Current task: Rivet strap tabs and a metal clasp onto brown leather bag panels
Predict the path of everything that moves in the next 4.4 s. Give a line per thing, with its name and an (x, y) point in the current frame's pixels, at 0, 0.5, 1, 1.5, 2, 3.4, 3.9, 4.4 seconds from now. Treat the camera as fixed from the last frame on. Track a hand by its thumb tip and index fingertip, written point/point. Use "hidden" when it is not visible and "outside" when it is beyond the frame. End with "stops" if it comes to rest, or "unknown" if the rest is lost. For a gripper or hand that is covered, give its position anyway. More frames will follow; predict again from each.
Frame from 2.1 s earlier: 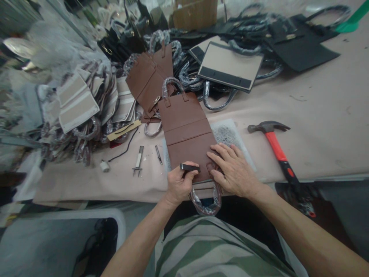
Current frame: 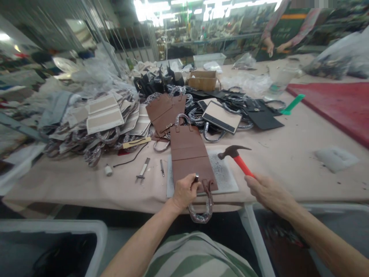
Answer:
claw hammer with red and black handle: (248, 172) (248, 178) (248, 178) (248, 178) (248, 178) (247, 179) (254, 165) (313, 152)
flat dark metal punch: (196, 178) (199, 179) (153, 163) (154, 166) (155, 171) stops
thin round metal punch: (162, 168) (162, 168) (162, 168) (163, 163) (171, 167) (193, 178) (196, 177) (196, 176)
left hand: (197, 182)/(199, 180) (199, 183)/(201, 183) (158, 168)/(157, 168) (165, 166)/(162, 169) (177, 167)/(172, 166) (195, 180)/(197, 182) stops
right hand: (246, 175)/(252, 188) (212, 180)/(210, 170) (208, 181)/(205, 170) (208, 180)/(205, 170) (208, 181)/(205, 171) (240, 180)/(242, 176) (247, 169)/(249, 176) (252, 175)/(250, 187)

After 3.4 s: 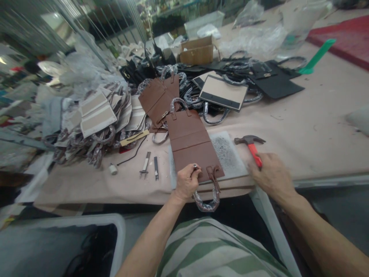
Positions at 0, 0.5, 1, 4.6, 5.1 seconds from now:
claw hammer with red and black handle: (258, 161) (264, 146) (365, 116) (265, 158) (265, 158)
thin round metal punch: (195, 168) (198, 167) (198, 166) hidden (164, 159)
left hand: (197, 169)/(200, 171) (198, 169)/(201, 172) (198, 170)/(201, 172) (173, 156)/(175, 154) (178, 129)/(178, 126)
right hand: (249, 163)/(251, 159) (255, 151)/(258, 159) (260, 163)/(258, 176) unknown

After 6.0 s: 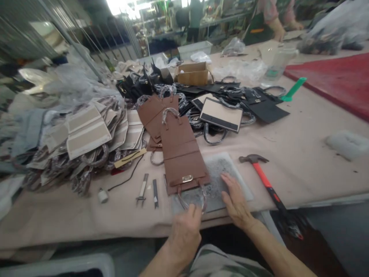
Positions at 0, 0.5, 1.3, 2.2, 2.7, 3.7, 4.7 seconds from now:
brown leather bag panel with metal clasp: (182, 154) (190, 164) stops
two-pronged metal punch: (142, 190) (142, 190) (142, 190) (140, 187) (163, 190) (168, 199) (173, 207)
left hand: (192, 215)/(200, 215) (216, 242)/(217, 238) (173, 205)/(175, 207) (145, 190)/(141, 192) (174, 191)/(169, 187) (177, 200)/(176, 192) (183, 204)/(181, 201)
right hand: (222, 191)/(218, 177) (212, 202)/(209, 185) (205, 202)/(201, 184) (204, 202)/(200, 184) (203, 203)/(200, 184) stops

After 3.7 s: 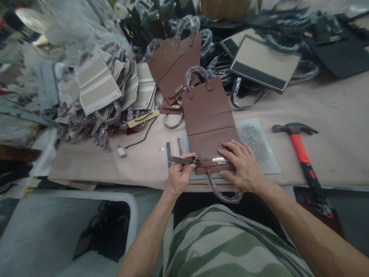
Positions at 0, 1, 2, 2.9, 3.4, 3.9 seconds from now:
two-pronged metal punch: (184, 161) (189, 170) (187, 171) (193, 163) (198, 161) (202, 161)
left hand: (193, 164)/(193, 157) (199, 169)/(197, 165) (196, 168)/(196, 166) (202, 164)/(201, 162) (203, 164)/(204, 161) (202, 165)/(205, 164)
right hand: (219, 171)/(219, 151) (219, 171)/(219, 151) (220, 170)/(219, 151) (220, 171)/(219, 151) (251, 156)/(251, 141) (297, 158)/(303, 164)

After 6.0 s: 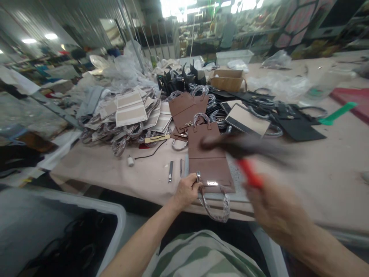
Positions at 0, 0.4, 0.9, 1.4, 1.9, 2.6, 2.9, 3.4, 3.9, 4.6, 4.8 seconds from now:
claw hammer with red and black handle: hidden (267, 182) (265, 188) (265, 188) (265, 188) (265, 188) (265, 188) (265, 188) (265, 188) (265, 192) (265, 192)
two-pronged metal punch: (198, 178) (197, 180) (198, 182) (180, 171) (211, 174) (214, 179) (215, 177) (216, 179) (219, 181) stops
left hand: (198, 183)/(201, 182) (198, 183)/(200, 182) (198, 185)/(201, 183) (191, 176)/(190, 175) (220, 178)/(218, 177) (222, 183)/(222, 180) (222, 182)/(223, 180) (222, 182)/(223, 180) (224, 184)/(226, 182) stops

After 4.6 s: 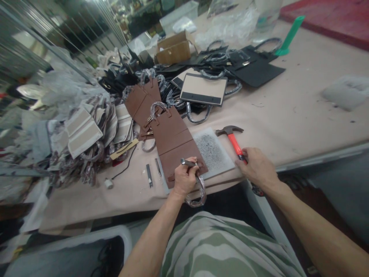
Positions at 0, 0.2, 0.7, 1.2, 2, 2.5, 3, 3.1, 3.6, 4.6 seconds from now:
claw hammer with red and black handle: (239, 152) (239, 152) (241, 152) (240, 138) (246, 149) (246, 148) (246, 148) (246, 148) (246, 147) (235, 165)
two-pronged metal punch: (190, 163) (190, 163) (192, 162) (192, 163) (190, 171) (188, 167) (187, 164) (188, 165) (192, 162) (197, 161)
right hand: (238, 159)/(242, 153) (239, 160)/(240, 156) (233, 156)/(238, 158) (233, 142)/(238, 150) (238, 149)/(242, 155) (238, 149)/(243, 155) (239, 150)/(243, 155) (239, 150)/(243, 155) (238, 149)/(243, 155) (237, 175)/(260, 180)

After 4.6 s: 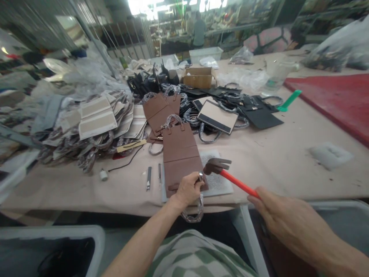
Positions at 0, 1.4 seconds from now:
claw hammer with red and black handle: (245, 188) (236, 170)
two-pronged metal punch: (201, 177) (137, 166)
left hand: (200, 182)/(204, 181) (138, 171)/(136, 177)
right hand: (245, 197)/(261, 207) (203, 188)/(201, 177)

